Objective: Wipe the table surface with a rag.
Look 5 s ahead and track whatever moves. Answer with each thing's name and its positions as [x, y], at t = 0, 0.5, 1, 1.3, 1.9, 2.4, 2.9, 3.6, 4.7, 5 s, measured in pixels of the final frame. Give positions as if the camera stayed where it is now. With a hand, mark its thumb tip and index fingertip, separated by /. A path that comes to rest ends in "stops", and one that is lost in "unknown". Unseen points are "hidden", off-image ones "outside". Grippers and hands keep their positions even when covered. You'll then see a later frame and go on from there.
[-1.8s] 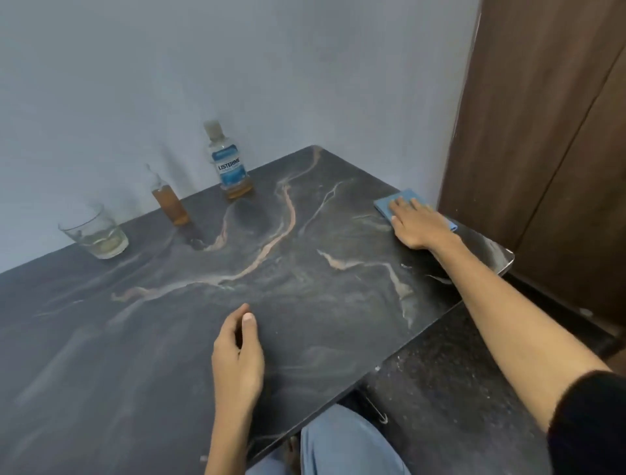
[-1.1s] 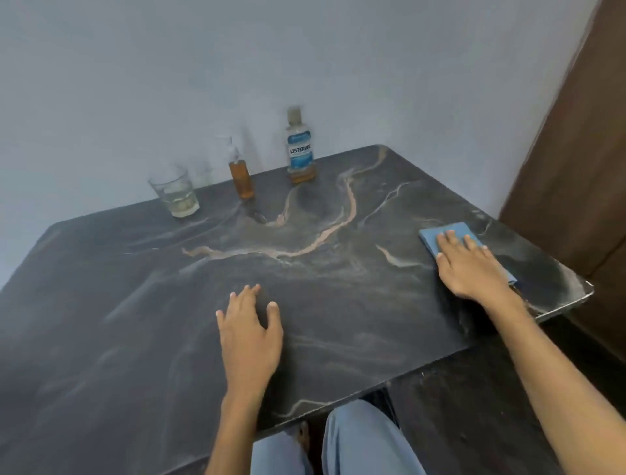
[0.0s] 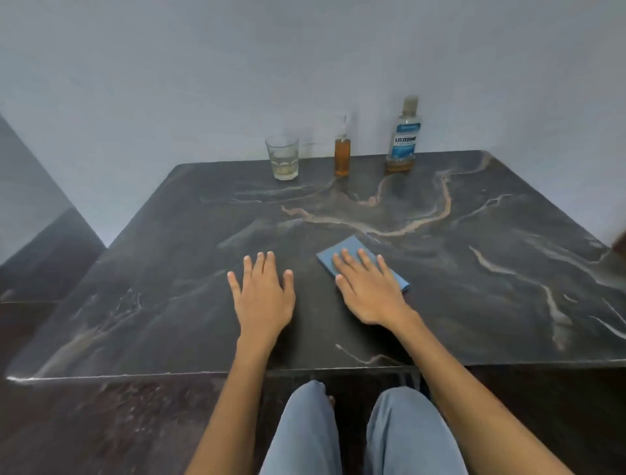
folded blue rag: [362, 266] [391, 247] [301, 290] [263, 239] [190, 261] [135, 277] [142, 254] [188, 235] [296, 236] [346, 205]
left hand: [285, 267]/[266, 248] [239, 274]/[215, 257] [164, 291]/[138, 275] [129, 294]/[102, 280] [96, 293]/[69, 283] [81, 287]/[68, 287] [117, 259]/[95, 265] [143, 240]/[128, 240] [224, 239]/[207, 229] [254, 237]/[235, 225]
right hand: [339, 272]/[337, 250] [366, 240]/[375, 226] [288, 300]/[287, 272] [237, 242]/[244, 226] [182, 271]/[175, 253] [124, 288]/[112, 272] [134, 263]/[122, 252] [187, 238]/[167, 234] [294, 241]/[273, 235] [333, 211]/[321, 200]

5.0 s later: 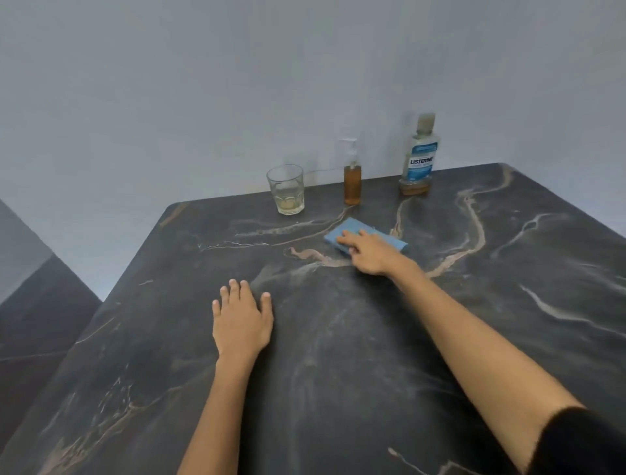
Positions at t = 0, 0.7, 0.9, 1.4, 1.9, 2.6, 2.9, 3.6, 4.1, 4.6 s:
folded blue rag: [364, 241] [429, 227] [409, 258] [554, 233] [612, 249] [580, 227] [513, 196] [494, 173] [515, 219] [444, 232]
left hand: [263, 292]/[240, 278] [355, 278]/[334, 259] [364, 273]/[345, 252] [427, 263]/[404, 243] [473, 256]/[451, 236] [466, 227]/[451, 210] [471, 214]/[456, 200] [470, 204]/[455, 189] [456, 220]/[440, 203] [403, 235]/[386, 220]
right hand: [350, 250]/[335, 236] [418, 231]/[411, 218] [408, 266]/[392, 248] [530, 231]/[528, 218] [587, 253]/[579, 234] [562, 226]/[557, 212] [503, 198]/[496, 189] [484, 173]/[480, 166] [513, 227]/[497, 211] [439, 244]/[425, 228]

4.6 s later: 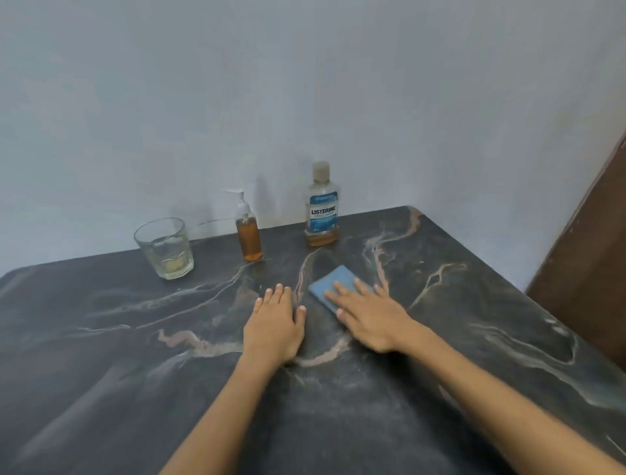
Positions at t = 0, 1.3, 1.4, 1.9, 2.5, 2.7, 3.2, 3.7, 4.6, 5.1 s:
folded blue rag: [345, 296] [246, 294] [190, 320] [216, 316] [98, 378] [76, 331] [13, 345] outside [95, 347] [226, 312]
left hand: [300, 303]/[285, 282] [137, 363]/[124, 336] [126, 367]/[112, 340] [64, 399]/[56, 369] outside outside outside outside outside [45, 344]/[49, 332]
right hand: [339, 311]/[327, 290] [230, 304]/[235, 289] [172, 334]/[173, 319] [197, 328]/[200, 305] [71, 391]/[76, 359] [46, 340]/[58, 320] outside outside [60, 359]/[85, 326] [206, 315]/[216, 292]

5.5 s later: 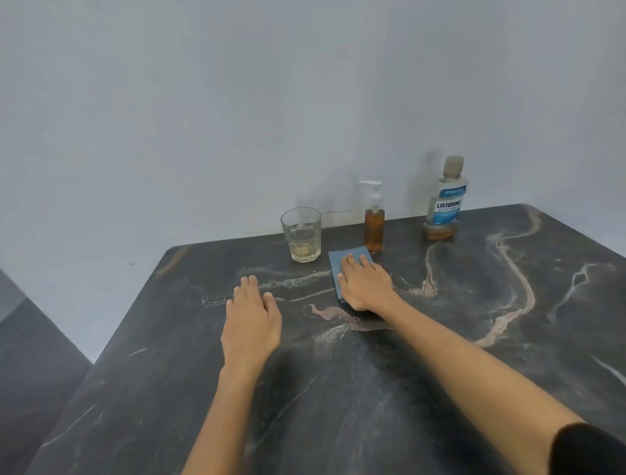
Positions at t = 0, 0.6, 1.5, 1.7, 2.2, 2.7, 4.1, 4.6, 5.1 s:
folded blue rag: [354, 273] [360, 287] [410, 254] [401, 243] [423, 267] [499, 252] [505, 244] [490, 313] [347, 349]
left hand: [264, 291]/[251, 276] [278, 308]/[262, 293] [360, 280]/[342, 264] [358, 277]/[341, 261] [357, 288]/[337, 270] [357, 289]/[337, 271] [375, 281]/[352, 261] [363, 339]/[339, 315] [321, 379]/[293, 341]
right hand: [339, 270]/[344, 254] [350, 288]/[348, 270] [401, 252]/[398, 238] [392, 240]/[390, 229] [419, 269]/[412, 253] [496, 249]/[493, 238] [469, 242]/[481, 227] [445, 311]/[459, 285] [305, 347]/[322, 321]

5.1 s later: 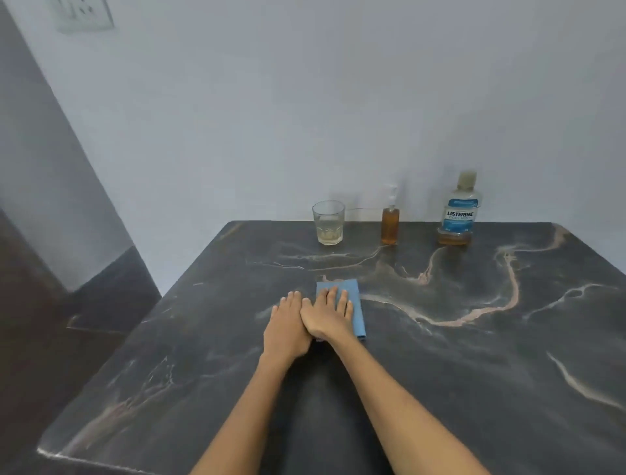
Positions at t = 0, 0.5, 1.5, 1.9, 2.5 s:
folded blue rag: [340, 309] [305, 309] [271, 246] [273, 239] [272, 237]
left hand: [315, 323]/[301, 295] [313, 328]/[287, 305] [265, 260]/[268, 249] [266, 250]/[269, 239] [265, 247]/[264, 234]
right hand: [308, 299]/[327, 287] [304, 318]/[311, 293] [268, 260]/[279, 245] [269, 250]/[281, 236] [269, 251]/[270, 231]

